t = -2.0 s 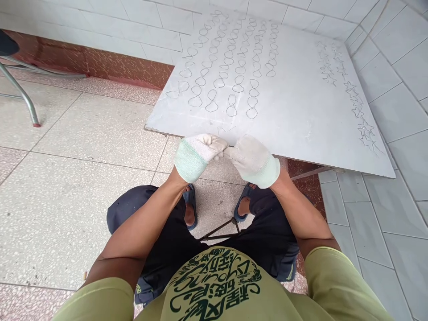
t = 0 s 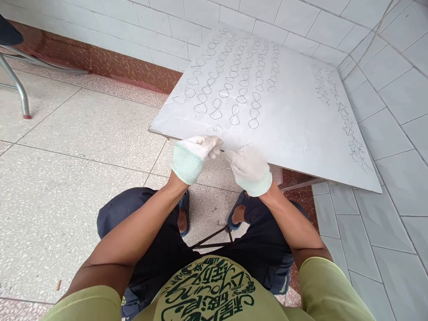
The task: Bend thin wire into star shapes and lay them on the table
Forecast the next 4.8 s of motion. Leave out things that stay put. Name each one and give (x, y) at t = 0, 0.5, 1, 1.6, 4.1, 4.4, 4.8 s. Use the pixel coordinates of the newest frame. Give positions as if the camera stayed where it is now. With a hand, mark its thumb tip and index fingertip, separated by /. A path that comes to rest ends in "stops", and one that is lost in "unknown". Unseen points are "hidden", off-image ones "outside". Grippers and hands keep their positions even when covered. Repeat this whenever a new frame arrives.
thin metal wire: (224, 149) (227, 152) (226, 153) (229, 147) (231, 154) (230, 153) (227, 146)
left hand: (220, 138)/(219, 147) (228, 143)/(220, 150) (230, 137)/(221, 150) (230, 149)/(224, 152) (224, 159)/(227, 168) (224, 155)/(228, 162) unknown
right hand: (230, 156)/(226, 162) (230, 152)/(226, 158) (225, 155)/(224, 160) (231, 152)/(227, 153) (231, 146)/(240, 160) (230, 149)/(234, 160) (226, 146)/(228, 156)

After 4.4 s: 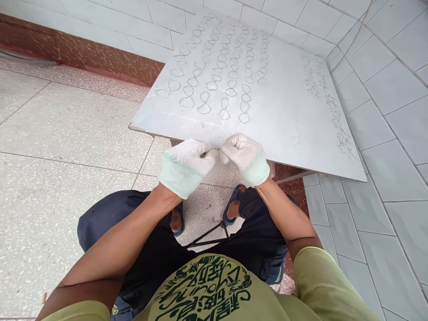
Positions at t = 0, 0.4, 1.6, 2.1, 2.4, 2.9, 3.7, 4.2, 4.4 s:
thin metal wire: (220, 150) (216, 142) (215, 141) (221, 154) (220, 149) stops
right hand: (220, 145)/(224, 157) (216, 142)/(218, 154) (215, 142)/(217, 144) (216, 145)/(219, 150) (219, 145)/(223, 152) (219, 140)/(226, 153) stops

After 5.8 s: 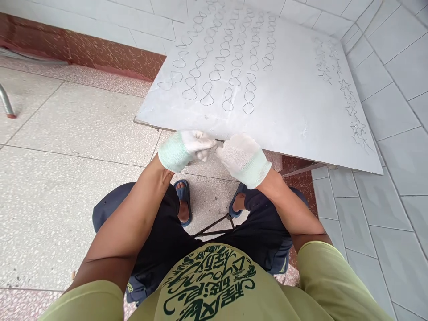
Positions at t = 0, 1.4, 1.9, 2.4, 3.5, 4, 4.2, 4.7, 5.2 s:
thin metal wire: (218, 143) (218, 139) (219, 138) (221, 137) (219, 131) (216, 130) (213, 132) stops
left hand: (222, 146)/(203, 153) (213, 143)/(214, 150) (216, 143)/(221, 141) (223, 140)/(225, 143) (218, 131)/(218, 141) (222, 127)/(215, 146) (211, 126)/(210, 137) (209, 126)/(208, 139) (212, 130)/(209, 138)
right hand: (222, 149)/(225, 156) (220, 140)/(231, 149) (220, 141)/(224, 148) (222, 137)/(227, 145) (221, 140)/(213, 138) (217, 137)/(215, 147) (217, 136)/(209, 145) (216, 142)/(210, 145) (215, 141)/(211, 145)

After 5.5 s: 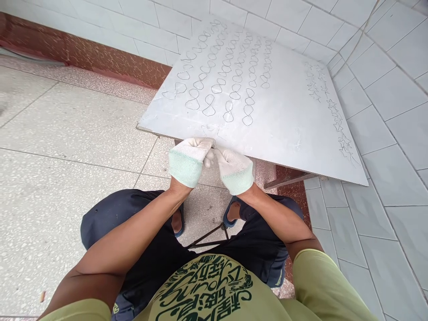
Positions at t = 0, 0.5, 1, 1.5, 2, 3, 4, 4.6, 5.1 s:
thin metal wire: (213, 144) (215, 142) (214, 139) (212, 139) (213, 139) (217, 156) (228, 162) (227, 165) (230, 161)
left hand: (220, 138)/(212, 157) (219, 135)/(217, 148) (213, 138)/(209, 145) (210, 137)/(205, 146) (211, 141)/(204, 148) (209, 172)/(203, 176) (231, 166)/(210, 173) (219, 168)/(212, 174) (218, 162)/(212, 170)
right hand: (214, 152)/(207, 155) (210, 150)/(206, 154) (219, 144)/(214, 153) (217, 150)/(216, 145) (216, 150)/(212, 152) (218, 148)/(218, 151) (226, 154)/(230, 161) (229, 158)/(235, 165) (232, 156)/(236, 162)

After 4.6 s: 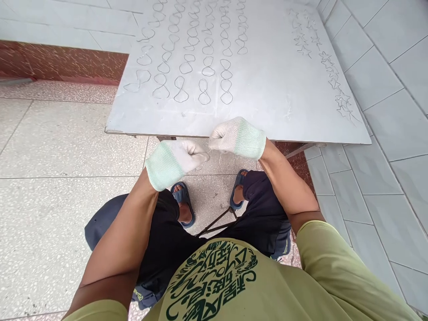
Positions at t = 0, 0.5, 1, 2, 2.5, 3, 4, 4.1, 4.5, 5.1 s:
thin metal wire: (211, 152) (212, 147) (201, 143) (192, 137) (196, 139) (198, 136) (182, 118) (183, 119) (191, 126) (189, 123)
left hand: (204, 157)/(198, 165) (201, 151)/(195, 161) (193, 146)/(192, 157) (185, 135)/(185, 147) (189, 130)/(190, 134) (193, 129)/(189, 138) (181, 124)/(179, 123) (181, 123)/(179, 124) (186, 130)/(184, 135) (185, 135)/(187, 147)
right hand: (212, 144)/(218, 151) (213, 142)/(219, 147) (200, 135)/(208, 139) (192, 133)/(202, 141) (193, 132)/(204, 138) (202, 131)/(212, 138) (197, 137)/(198, 130) (192, 138)/(195, 133) (197, 125)/(208, 139) (192, 126)/(204, 138)

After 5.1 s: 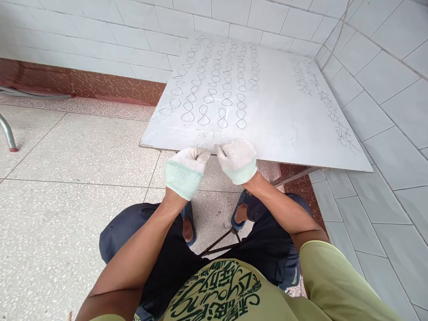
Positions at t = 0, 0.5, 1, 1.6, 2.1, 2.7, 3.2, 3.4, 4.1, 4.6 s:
thin metal wire: (210, 143) (210, 141) (211, 144) (210, 144) (211, 143) (217, 144) (221, 159) (219, 155) (217, 151) (219, 150)
left hand: (206, 153)/(207, 163) (207, 154)/(208, 165) (204, 154)/(205, 166) (200, 155)/(202, 167) (208, 152)/(212, 158) (206, 153)/(209, 161) (213, 157)/(215, 163) (213, 156)/(214, 159) (208, 148)/(212, 151) (220, 156)/(220, 166)
right hand: (212, 146)/(219, 156) (213, 149)/(219, 143) (216, 147)/(214, 149) (213, 149)/(213, 159) (210, 156)/(216, 169) (214, 156)/(221, 164) (213, 152)/(227, 162) (212, 149)/(219, 159) (215, 138)/(219, 148) (214, 136)/(218, 147)

